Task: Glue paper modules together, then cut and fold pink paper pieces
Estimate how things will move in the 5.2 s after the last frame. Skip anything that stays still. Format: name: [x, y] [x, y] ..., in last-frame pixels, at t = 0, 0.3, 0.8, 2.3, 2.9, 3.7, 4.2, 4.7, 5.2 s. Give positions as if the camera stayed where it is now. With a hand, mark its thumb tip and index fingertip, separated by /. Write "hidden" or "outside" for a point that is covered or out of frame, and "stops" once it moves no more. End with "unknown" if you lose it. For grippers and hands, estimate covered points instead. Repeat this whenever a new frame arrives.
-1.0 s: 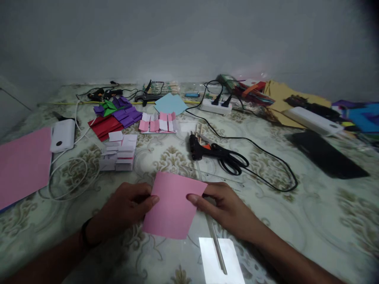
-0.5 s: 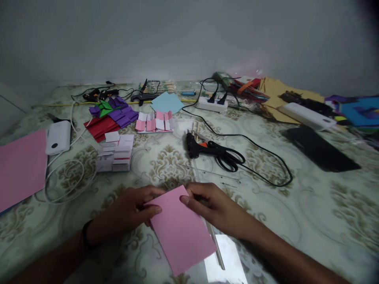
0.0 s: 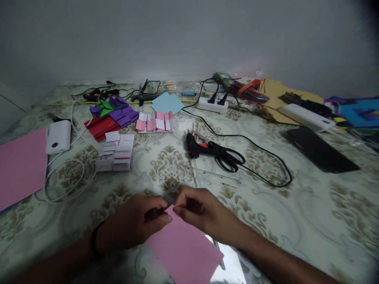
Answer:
pink paper sheet: [184, 248] [176, 255] [156, 205] [175, 248] [169, 237] [168, 216] [170, 233] [169, 248] [173, 240]
left hand: [166, 216]/[162, 223] [162, 214]/[161, 226] [133, 177]/[131, 186] [163, 213]/[164, 217] [155, 205]/[155, 211] [151, 193]/[148, 198] [157, 205]/[158, 210] [159, 219]/[161, 225] [148, 218]/[153, 220]
right hand: [172, 210]/[180, 214] [172, 224]/[179, 226] [190, 207]/[204, 211] [176, 220]/[179, 221] [182, 217]/[186, 218] [196, 189]/[194, 190] [187, 213]/[186, 215] [177, 219]/[173, 223] [186, 216]/[183, 220]

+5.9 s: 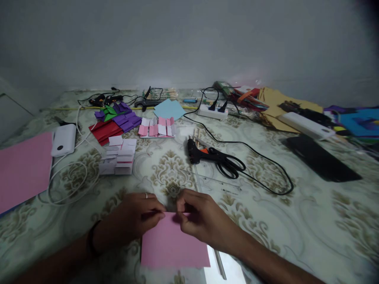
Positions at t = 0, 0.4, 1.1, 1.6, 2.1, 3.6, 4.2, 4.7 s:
pink paper sheet: [174, 241] [170, 251] [159, 218] [162, 193] [166, 191] [177, 223] [177, 228] [176, 231]
left hand: [160, 214]/[163, 216] [160, 220]/[160, 229] [145, 201]/[143, 210] [146, 182]/[143, 188] [146, 182]/[146, 177] [146, 193]/[161, 182] [154, 198]/[164, 185] [155, 200]/[165, 185]
right hand: [185, 218]/[183, 219] [179, 225]/[179, 227] [202, 207]/[202, 208] [185, 190]/[183, 181] [189, 191]/[197, 201] [185, 192]/[179, 187] [189, 191]/[182, 189] [190, 197]/[180, 189]

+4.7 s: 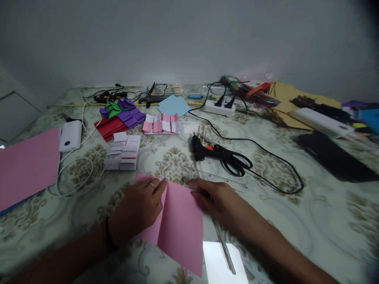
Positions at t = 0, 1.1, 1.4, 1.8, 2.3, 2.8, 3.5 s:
left hand: [159, 195]/[168, 181] [156, 196]/[167, 181] [156, 196]/[167, 181] [155, 199]/[166, 183] [155, 208]/[165, 187] [155, 210]/[164, 187] [160, 211]/[164, 187]
right hand: [194, 193]/[183, 185] [196, 203]/[192, 184] [196, 205]/[192, 183] [194, 213]/[195, 187] [198, 222]/[195, 191] [199, 227]/[197, 195] [197, 243]/[189, 211]

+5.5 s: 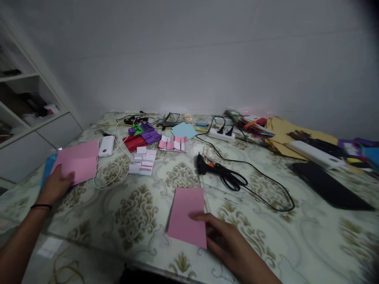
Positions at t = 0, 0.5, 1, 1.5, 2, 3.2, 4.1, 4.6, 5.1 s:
pink paper sheet: [188, 215] [185, 204] [185, 196] [184, 180] [189, 183] [190, 186] [191, 183] [192, 192] [186, 207]
pink paper half-sheet: [76, 164] [82, 158] stops
left hand: [76, 169]/[68, 165] [124, 156]/[128, 155] [173, 179]/[173, 175] [171, 176]/[166, 170] [175, 203]/[179, 176] [172, 186]/[167, 188] [171, 186]/[176, 181] [179, 196]/[184, 186] [181, 198]/[182, 206]
right hand: [202, 234]/[190, 220] [205, 212]/[190, 204] [197, 202]/[190, 195] [194, 192]/[189, 182] [203, 192]/[199, 187] [198, 184]/[198, 200] [200, 179]/[204, 172] [191, 187]/[193, 197] [187, 191]/[187, 201]

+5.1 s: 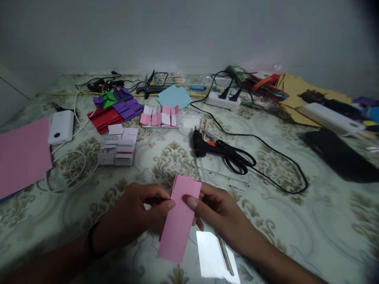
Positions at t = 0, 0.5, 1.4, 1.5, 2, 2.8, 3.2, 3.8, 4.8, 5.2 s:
pink paper sheet: [179, 219] [187, 235] [186, 242] [186, 242] [184, 241] [185, 245] [181, 240] [182, 230] [176, 218] [180, 211]
left hand: [172, 202]/[173, 212] [175, 204]/[179, 202] [171, 200]/[177, 197] [171, 200]/[178, 197] [170, 199]/[179, 198] [172, 198]/[179, 199] [168, 193]/[174, 192] [175, 204]/[174, 205] [171, 199]/[167, 212] [173, 204]/[167, 218]
right hand: [181, 198]/[180, 206] [178, 202]/[178, 211] [176, 207]/[177, 220] [177, 207]/[178, 220] [182, 196]/[185, 212] [186, 194]/[190, 208] [180, 196]/[187, 211] [179, 195]/[197, 212] [178, 199]/[198, 220] [183, 194]/[199, 212]

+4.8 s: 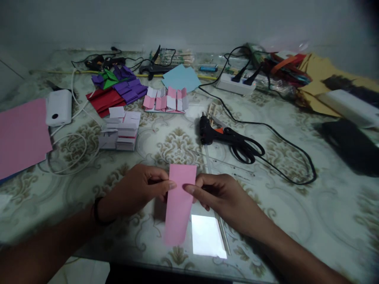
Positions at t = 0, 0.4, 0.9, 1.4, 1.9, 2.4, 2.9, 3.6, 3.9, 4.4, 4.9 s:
pink paper sheet: [179, 203] [184, 196] [182, 191] [183, 187] [183, 182] [185, 178] [185, 174] [183, 169] [183, 167] [183, 161] [179, 162]
right hand: [182, 184]/[201, 205] [187, 180]/[203, 197] [186, 181]/[201, 200] [185, 182]/[199, 201] [186, 181]/[199, 200] [185, 182]/[202, 199] [184, 183]/[204, 201] [184, 184]/[205, 202] [183, 186]/[200, 206] [181, 185]/[197, 205] [183, 184]/[197, 202]

